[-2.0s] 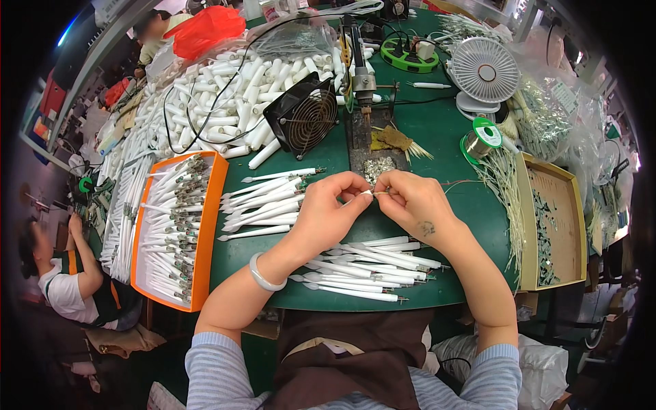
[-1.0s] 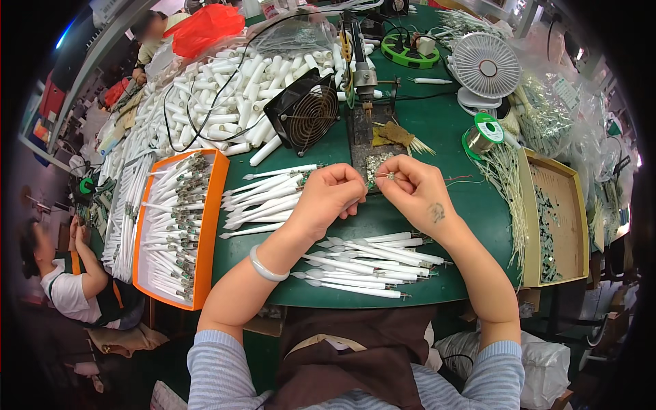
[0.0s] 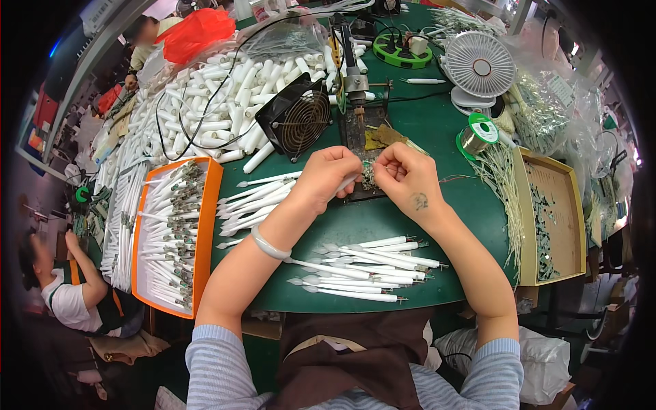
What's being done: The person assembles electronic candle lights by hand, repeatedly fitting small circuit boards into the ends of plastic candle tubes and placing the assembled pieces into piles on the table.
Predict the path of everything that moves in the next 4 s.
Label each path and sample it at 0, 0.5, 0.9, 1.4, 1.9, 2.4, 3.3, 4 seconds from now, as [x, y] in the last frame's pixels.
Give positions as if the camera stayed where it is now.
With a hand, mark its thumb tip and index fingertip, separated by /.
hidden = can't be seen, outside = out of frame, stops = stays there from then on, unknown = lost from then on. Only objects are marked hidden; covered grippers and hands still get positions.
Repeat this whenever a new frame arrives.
white electronic candle tube: [344, 183] [345, 177] [343, 181] [347, 183] [347, 182] [345, 175] [333, 183] [273, 192]
thin solder wire: [446, 179] [445, 178] [446, 177] [447, 178] [445, 178] [444, 177] [453, 177] [461, 185]
left hand: [359, 164]/[356, 168] [360, 158]/[356, 160] [361, 161]/[357, 164] [362, 166]/[360, 168] [363, 165]/[359, 168] [360, 157]/[356, 159] [347, 164]/[344, 167] [288, 192]/[287, 178]
right hand: [377, 166]/[384, 167] [377, 161]/[383, 161] [380, 161]/[385, 159] [377, 169]/[378, 162] [380, 164]/[382, 163] [378, 160]/[381, 161] [389, 158]/[392, 159] [399, 219]/[408, 214]

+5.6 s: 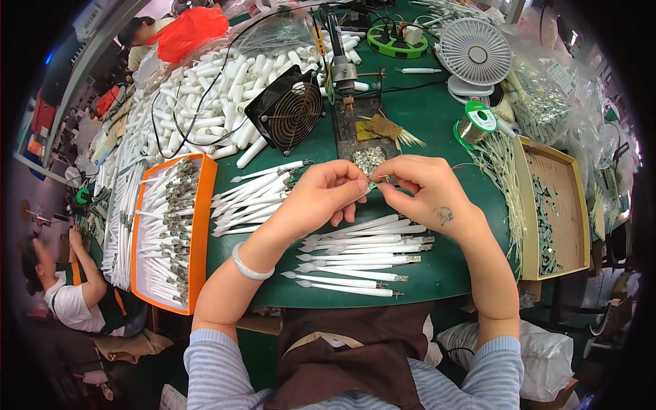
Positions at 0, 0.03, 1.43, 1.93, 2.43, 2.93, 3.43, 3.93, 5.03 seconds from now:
thin solder wire: [458, 166] [456, 166] [451, 169] [451, 170] [447, 169] stops
right hand: [387, 187]/[377, 174] [387, 187]/[377, 174] [381, 184]/[371, 172] [379, 185]/[372, 177] [377, 192]/[377, 181] [376, 184]/[367, 173] [377, 188]/[365, 175] [376, 192]/[361, 177] [373, 187]/[372, 181]

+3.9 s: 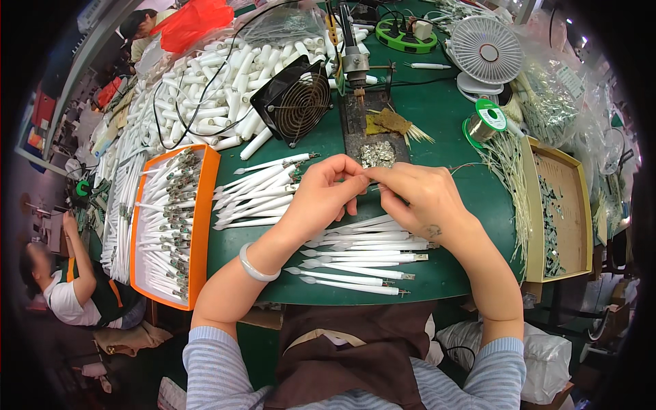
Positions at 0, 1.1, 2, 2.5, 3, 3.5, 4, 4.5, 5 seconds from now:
white electronic candle tube: [345, 188] [347, 190] [345, 187] [351, 183] [352, 181] [351, 180] [349, 171] [347, 163] [347, 161]
left hand: [365, 177]/[366, 179] [367, 183]/[366, 181] [367, 180]/[365, 178] [365, 168]/[367, 171] [360, 162]/[365, 166] [365, 161]/[368, 166] [362, 152]/[362, 157] [361, 142]/[361, 147] [362, 145]/[361, 149]
right hand: [387, 188]/[373, 172] [384, 182]/[383, 177] [382, 181]/[382, 176] [383, 173]/[386, 162] [378, 169]/[383, 163] [379, 162]/[386, 165] [386, 146]/[392, 149] [379, 148]/[384, 148] [381, 146]/[386, 146]

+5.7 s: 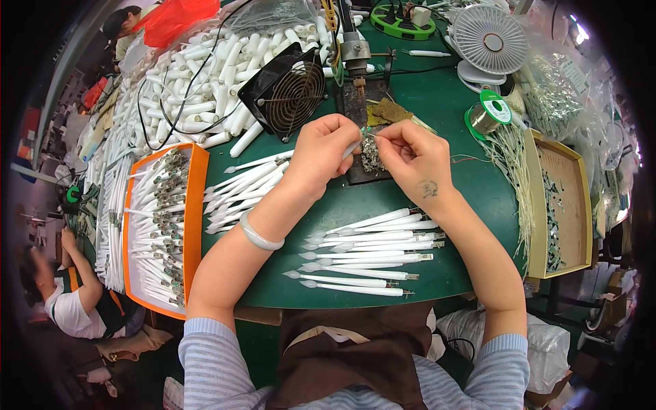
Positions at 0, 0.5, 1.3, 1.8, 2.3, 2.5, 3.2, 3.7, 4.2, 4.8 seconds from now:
white electronic candle tube: [347, 154] [347, 152] [329, 185] [284, 202] hidden hidden hidden hidden hidden hidden
white electronic candle tube: [372, 220] [372, 220] [372, 220] [372, 220] [365, 215] [353, 202] [341, 192] [339, 198] [340, 201] [336, 193]
thin solder wire: [457, 156] [458, 155] [479, 163] [485, 169] [477, 165] [478, 164] [465, 163] stops
right hand: [380, 139]/[382, 138] [381, 139]/[384, 138] [409, 138]/[413, 141] [415, 174]/[416, 171] [421, 202]/[424, 200] [403, 186]/[408, 185] [388, 175]/[379, 166] [389, 176]/[380, 165] [389, 179]/[376, 161] [385, 182]/[373, 166]

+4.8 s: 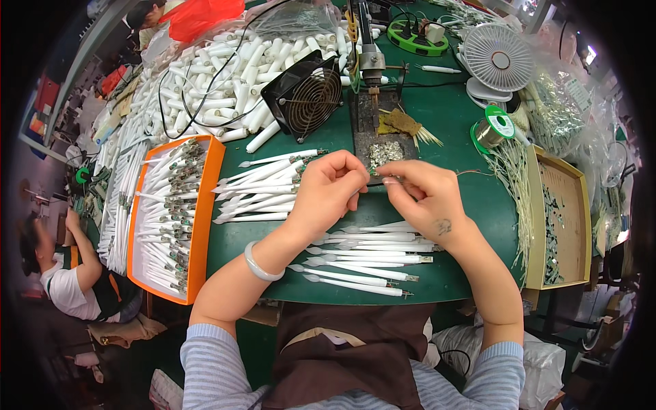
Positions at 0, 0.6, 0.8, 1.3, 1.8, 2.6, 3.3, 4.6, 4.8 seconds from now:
white electronic candle tube: [344, 192] [352, 191] [351, 191] [351, 193] [351, 194] [349, 171] [357, 158] [358, 167] [357, 170]
left hand: [366, 175]/[365, 179] [373, 186]/[369, 188] [373, 186]/[368, 189] [373, 187]/[370, 188] [374, 189]/[370, 190] [366, 153]/[365, 158] [370, 141]/[368, 144] [374, 149]/[369, 153] [370, 152]/[369, 154]
right hand: [391, 184]/[380, 168] [390, 182]/[391, 174] [389, 182]/[391, 177] [389, 181]/[391, 179] [389, 184]/[390, 181] [394, 149]/[400, 150] [387, 145]/[392, 144] [388, 147]/[392, 148] [391, 154]/[391, 145]

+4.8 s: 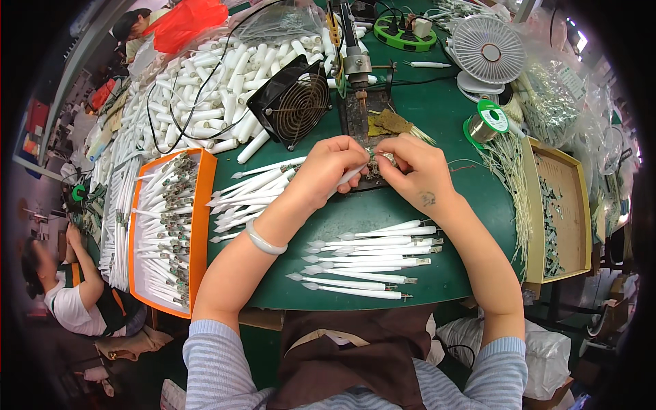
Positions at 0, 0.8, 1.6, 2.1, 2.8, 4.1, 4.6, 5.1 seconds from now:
white electronic candle tube: [350, 175] [351, 181] [352, 179] [348, 174] [347, 172] [343, 161] [337, 160] [333, 176]
thin solder wire: [455, 161] [453, 162] [458, 169] [457, 168] [452, 169] [449, 166] [452, 165] [468, 168]
right hand: [383, 157]/[383, 148] [385, 170]/[382, 164] [385, 163]/[385, 158] [385, 162]/[385, 158] [379, 157]/[382, 156] [377, 146]/[381, 146] [380, 147]/[384, 147] [400, 143]/[404, 145]

